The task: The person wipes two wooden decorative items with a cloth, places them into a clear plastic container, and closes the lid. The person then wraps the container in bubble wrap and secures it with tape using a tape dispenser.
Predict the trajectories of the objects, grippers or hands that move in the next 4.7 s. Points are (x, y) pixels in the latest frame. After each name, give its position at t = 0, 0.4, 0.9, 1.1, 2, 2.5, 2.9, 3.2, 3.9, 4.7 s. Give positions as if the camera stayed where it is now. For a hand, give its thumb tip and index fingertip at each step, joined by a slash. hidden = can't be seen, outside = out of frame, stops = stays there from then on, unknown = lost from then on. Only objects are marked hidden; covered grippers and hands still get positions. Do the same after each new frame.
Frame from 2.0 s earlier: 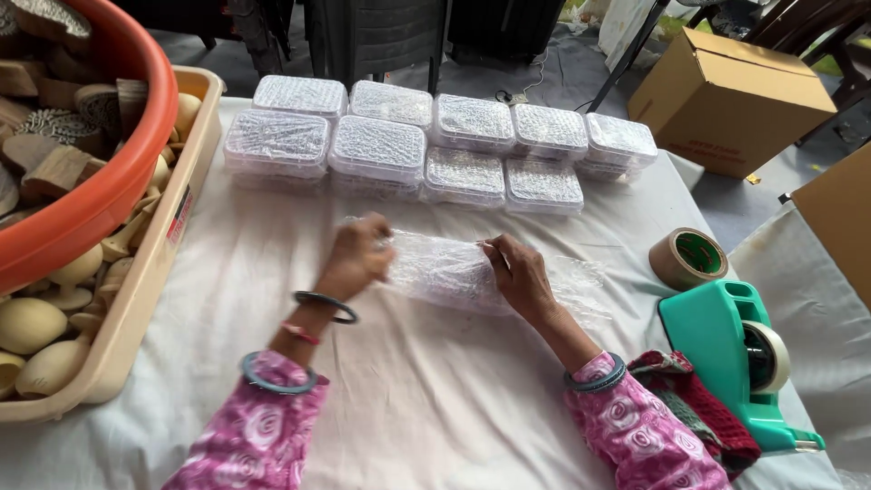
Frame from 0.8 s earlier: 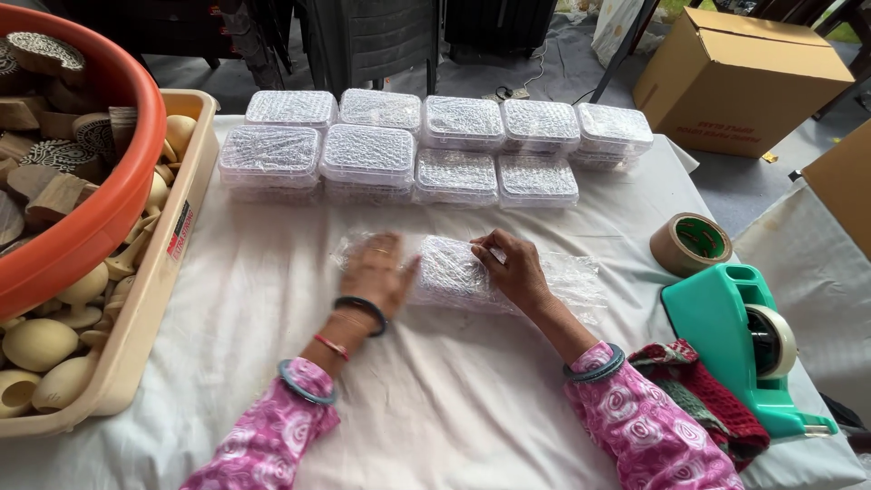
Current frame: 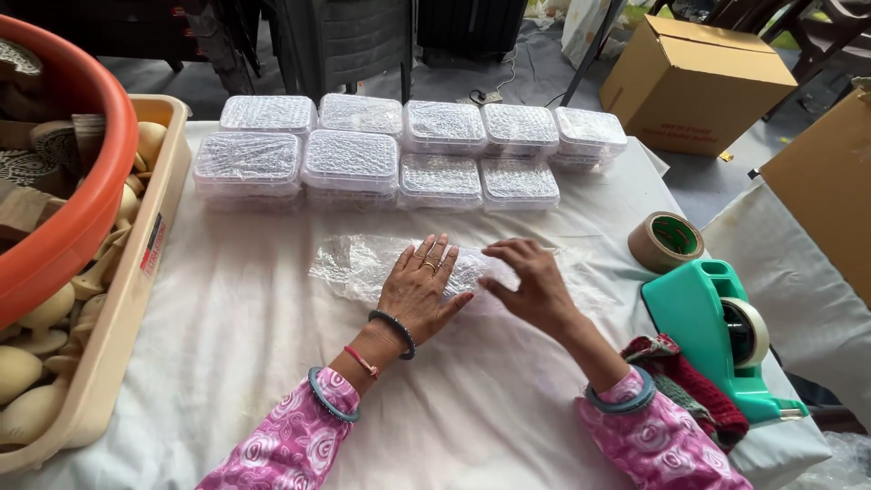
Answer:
left hand: (471, 295)/(450, 245) (449, 272)/(448, 232) (439, 260)/(432, 250) (437, 248)/(428, 253) (444, 267)/(434, 252) (429, 252)/(416, 249) (357, 251)/(350, 228) (453, 275)/(456, 228) (462, 293)/(423, 240) (438, 280)/(432, 243)
right hand: (484, 276)/(490, 250) (484, 265)/(486, 260) (493, 260)/(486, 252) (480, 272)/(482, 256) (485, 267)/(490, 268) (485, 264)/(498, 262) (483, 263)/(476, 240) (479, 265)/(473, 243) (527, 265)/(534, 234) (490, 257)/(488, 236)

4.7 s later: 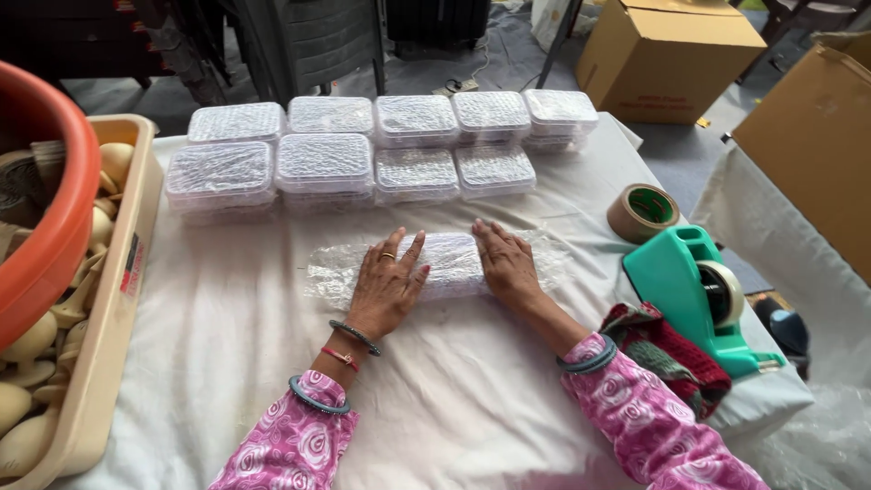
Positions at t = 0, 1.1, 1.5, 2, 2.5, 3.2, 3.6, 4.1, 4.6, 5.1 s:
bubble wrap sheet around a clear plastic container: (441, 267) (434, 267) (428, 271) (428, 270) (430, 271) (428, 269) (436, 271) (424, 270) (428, 270) (436, 264)
strip of clear tape: hidden (751, 341) (738, 341) (768, 350) (763, 390) (765, 400) (460, 281) (435, 256) (441, 258) hidden
left hand: (429, 270)/(421, 234) (415, 270)/(422, 244) (410, 272)/(418, 247) (409, 273)/(415, 247) (410, 274)/(416, 248) (414, 272)/(419, 246) (424, 270)/(427, 243) stops
right hand: (478, 244)/(476, 223) (766, 348)/(758, 343) (751, 356)/(744, 353) (785, 370)/(781, 374) (772, 396)/(764, 398) (765, 412)/(757, 409) (465, 284)/(472, 278) (434, 253)/(447, 245) (441, 254)/(462, 237) (466, 237)/(475, 207)

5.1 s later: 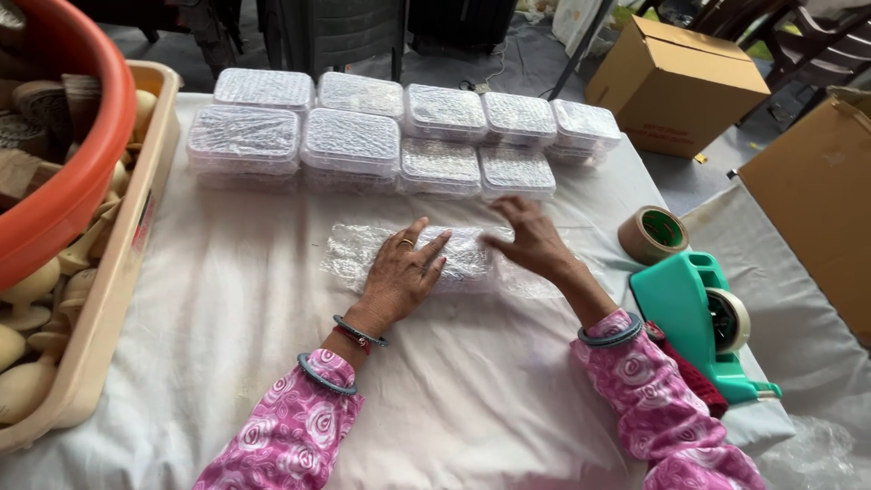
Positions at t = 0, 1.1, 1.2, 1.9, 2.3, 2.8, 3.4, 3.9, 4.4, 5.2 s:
bubble wrap sheet around a clear plastic container: (452, 260) (447, 265) (447, 264) (444, 264) (437, 264) (437, 263) (435, 260) (436, 262) (434, 261) (429, 257)
left hand: (444, 262)/(446, 233) (489, 262)/(490, 226) (486, 262)/(492, 224) (489, 261)/(494, 247) (503, 273)/(494, 247) (499, 276)/(493, 248) (498, 277)/(493, 248) (510, 280)/(496, 249) (502, 280)/(493, 247) (505, 271)/(496, 233)
right hand: (484, 237)/(495, 208) (492, 260)/(497, 233) (497, 261)/(503, 248) (509, 301)/(512, 289) (503, 278)/(511, 270) (510, 281)/(542, 233) (531, 273)/(553, 234) (511, 284)/(515, 278) (500, 278)/(531, 231) (519, 258)/(528, 244)

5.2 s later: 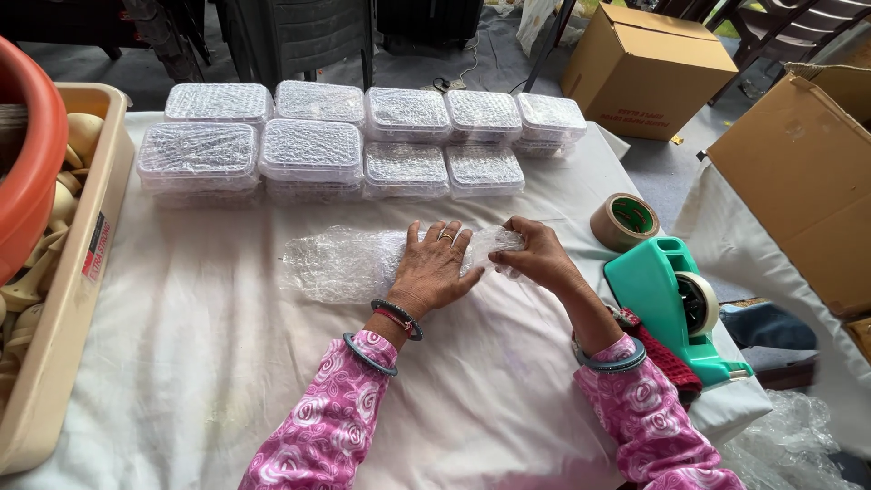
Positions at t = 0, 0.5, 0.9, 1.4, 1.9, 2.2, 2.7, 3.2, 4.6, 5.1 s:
bubble wrap sheet around a clear plastic container: (400, 261) (391, 263) (380, 266) (385, 264) (383, 266) (378, 267) (377, 272) (386, 268) (366, 269) (360, 264)
left hand: (478, 270)/(466, 232) (465, 255)/(462, 214) (444, 218)/(444, 195) (425, 225)/(425, 199) (415, 218)/(417, 190) (436, 225)/(424, 189) (410, 220)/(407, 195) (415, 278)/(407, 242) (356, 312)/(353, 284) (355, 286)/(348, 284)
right hand: (491, 255)/(499, 240) (471, 257)/(473, 235) (453, 245)/(453, 227) (468, 243)/(458, 229) (442, 247)/(441, 224) (442, 238)/(437, 229) (431, 268)/(425, 235) (435, 261)/(425, 229) (397, 260)/(385, 231) (383, 296)/(357, 267)

